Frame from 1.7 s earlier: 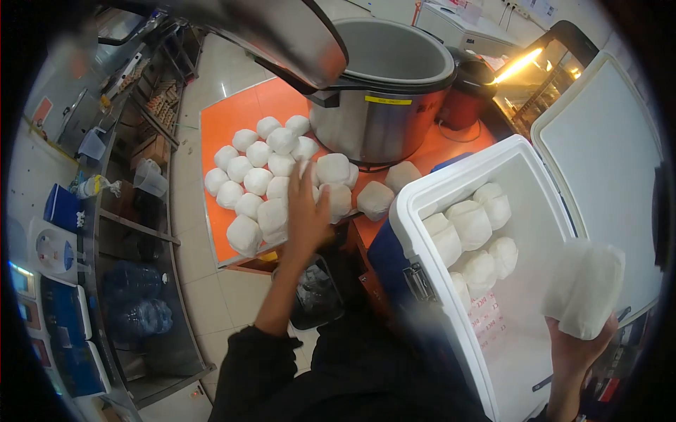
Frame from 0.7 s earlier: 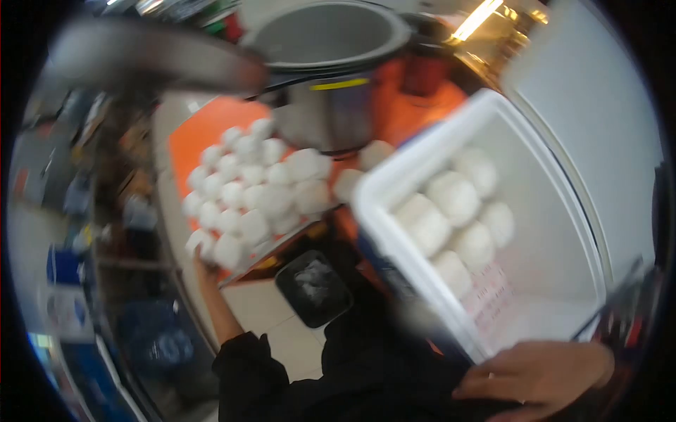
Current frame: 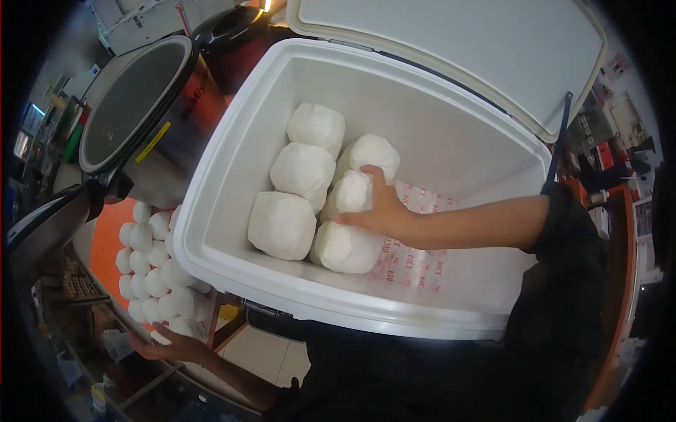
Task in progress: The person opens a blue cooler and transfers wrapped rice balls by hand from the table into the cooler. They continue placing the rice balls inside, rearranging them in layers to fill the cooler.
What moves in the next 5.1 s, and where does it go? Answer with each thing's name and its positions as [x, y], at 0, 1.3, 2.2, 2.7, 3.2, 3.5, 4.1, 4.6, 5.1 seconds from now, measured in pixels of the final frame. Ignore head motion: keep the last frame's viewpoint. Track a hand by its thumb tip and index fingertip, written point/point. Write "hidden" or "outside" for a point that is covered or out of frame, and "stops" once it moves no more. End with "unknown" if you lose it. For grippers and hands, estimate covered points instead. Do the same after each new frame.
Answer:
white wrapped rice ball: [162, 334] [175, 330] stops
white wrapped rice ball: [354, 194] [451, 199] [448, 208] stops
white wrapped rice ball: [374, 157] [374, 157] [442, 238] [440, 241] [443, 238] stops
white wrapped rice ball: hidden hidden [379, 157] [379, 157] [379, 157] [374, 155] [416, 163] [423, 267] [436, 273]
left hand: [153, 317]/[131, 333] [267, 269]/[248, 224] [256, 267]/[239, 227] [263, 271]/[244, 228] [260, 276]/[246, 234] [257, 278]/[251, 237] [242, 284]/[230, 242] [246, 306]/[242, 250] [238, 297]/[239, 251]
right hand: [339, 216]/[367, 170] [445, 219]/[447, 199] [441, 238]/[424, 246] [446, 248]/[428, 236] [436, 246]/[427, 243] [376, 158]/[382, 170] [406, 165]/[403, 158] [433, 274]/[415, 253] [431, 255]/[417, 249]

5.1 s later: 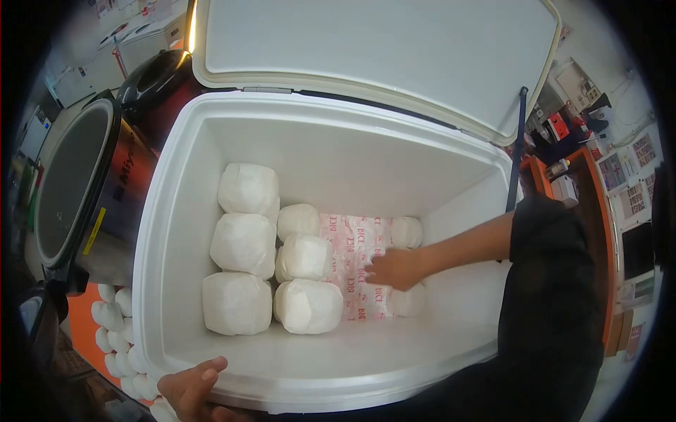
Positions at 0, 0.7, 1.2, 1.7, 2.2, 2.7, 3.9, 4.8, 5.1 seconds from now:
white wrapped rice ball: [304, 258] [309, 261] [409, 232] [413, 227] [413, 227] [413, 227] [413, 227] hidden hidden
white wrapped rice ball: [308, 306] [308, 306] [308, 306] [308, 306] [393, 270] [412, 271] stops
white wrapped rice ball: [298, 222] [298, 222] [298, 222] [298, 222] [298, 222] [298, 222] [298, 222] [419, 234] [417, 238]
right hand: [399, 285]/[383, 282] [336, 275]/[293, 253] [422, 237]/[400, 232] [337, 297]/[304, 269] [405, 291]/[374, 270] [394, 281]/[377, 268] [386, 291]/[377, 290] [435, 232]/[416, 216] [438, 238]/[409, 233]

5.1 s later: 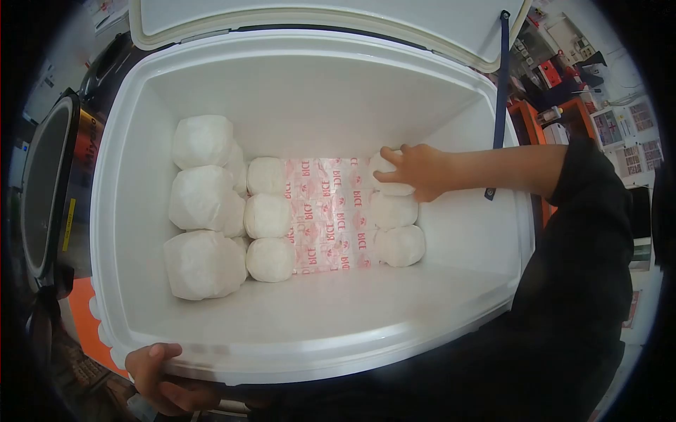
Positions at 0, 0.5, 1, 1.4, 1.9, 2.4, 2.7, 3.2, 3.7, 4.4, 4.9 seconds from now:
white wrapped rice ball: [393, 174] [388, 169] [399, 159] [399, 159] [399, 159] [399, 159] [399, 159] [399, 159] [399, 159] hidden hidden
white wrapped rice ball: [267, 215] [267, 215] [258, 216] [375, 210] [395, 208] [402, 204] stops
white wrapped rice ball: [270, 260] [270, 260] [270, 260] [270, 260] [270, 260] [267, 262] [279, 258] [409, 247] stops
white wrapped rice ball: [266, 175] [266, 175] [266, 175] [266, 175] [266, 175] [266, 175] [266, 175] [266, 175] [267, 179] [390, 164] [408, 163]
right hand: [419, 175]/[386, 170] [417, 163]/[391, 155] [259, 236]/[249, 191] [378, 234]/[360, 197] [418, 219]/[388, 189] [283, 268]/[276, 231] [283, 272]/[263, 237] [426, 251]/[391, 249] [280, 187]/[288, 178] [388, 170]/[384, 126] [438, 162]/[408, 147]

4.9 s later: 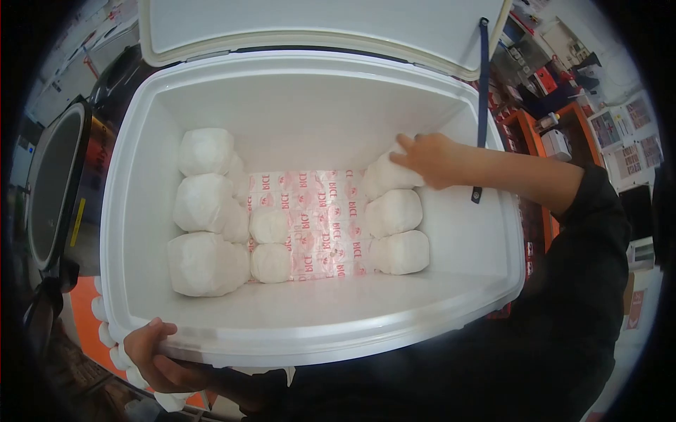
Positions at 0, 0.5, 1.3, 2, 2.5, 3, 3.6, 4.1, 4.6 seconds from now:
white wrapped rice ball: [396, 171] [403, 159] stops
white wrapped rice ball: [269, 225] [269, 225] [397, 204] [408, 211] stops
white wrapped rice ball: [271, 263] [271, 263] [271, 263] [271, 263] [288, 260] [415, 254] [410, 252] stops
white wrapped rice ball: [206, 152] [206, 152] [206, 152] [206, 152] [206, 152] [206, 152] [206, 152] [213, 146] [349, 181]
left hand: [155, 354]/[151, 318] [158, 355]/[155, 321] [154, 353]/[149, 319] [156, 357]/[154, 326] [154, 355]/[158, 326] [154, 354]/[146, 318] [160, 357]/[159, 328] stops
right hand: [425, 169]/[396, 156] [310, 222]/[297, 200] [403, 206]/[369, 199] [374, 216]/[360, 210] [292, 272]/[274, 252] [423, 259]/[391, 262] [295, 169]/[256, 162] [243, 141]/[198, 147] [339, 187]/[317, 188]

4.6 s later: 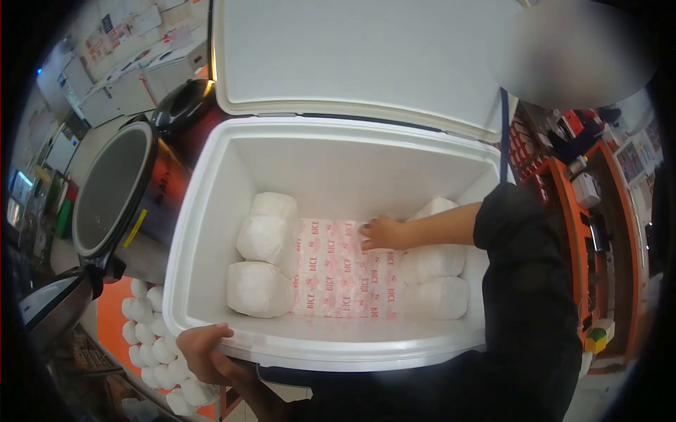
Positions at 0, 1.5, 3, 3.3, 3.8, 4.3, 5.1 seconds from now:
white wrapped rice ball: [263, 238] [386, 265] [385, 266] [385, 266] hidden hidden hidden
white wrapped rice ball: [259, 289] [259, 289] [368, 297] [385, 299] [384, 298] [384, 298] hidden
white wrapped rice ball: hidden hidden [262, 293] [262, 293] [262, 293] [276, 294] [386, 296]
right hand: [380, 238]/[360, 237] [396, 279]/[366, 282] [370, 308]/[349, 299] [385, 304]/[364, 306] [324, 287]/[306, 284] [294, 289]/[258, 304] [363, 286]/[342, 287]

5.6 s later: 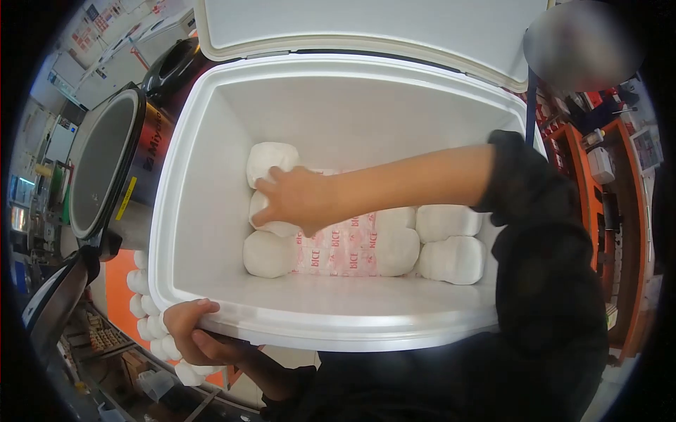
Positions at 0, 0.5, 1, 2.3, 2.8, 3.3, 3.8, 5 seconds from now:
white wrapped rice ball: [275, 212] [401, 216] [392, 219] [392, 219] [392, 219] [392, 219] hidden hidden
white wrapped rice ball: [271, 161] [271, 161] [264, 166] [385, 188] hidden hidden hidden hidden
white wrapped rice ball: hidden hidden hidden [279, 171] [403, 179] [403, 171] [402, 163] [402, 163]
white wrapped rice ball: hidden [271, 210] [271, 210] [271, 210] [271, 210] [268, 213] [397, 213] [406, 217]
right hand: [309, 223]/[265, 222] [418, 221]/[383, 217] [274, 183]/[247, 154] [287, 165]/[257, 176] [407, 169]/[387, 179] [294, 222]/[252, 222] [416, 212]/[376, 224] [377, 227]/[368, 227]

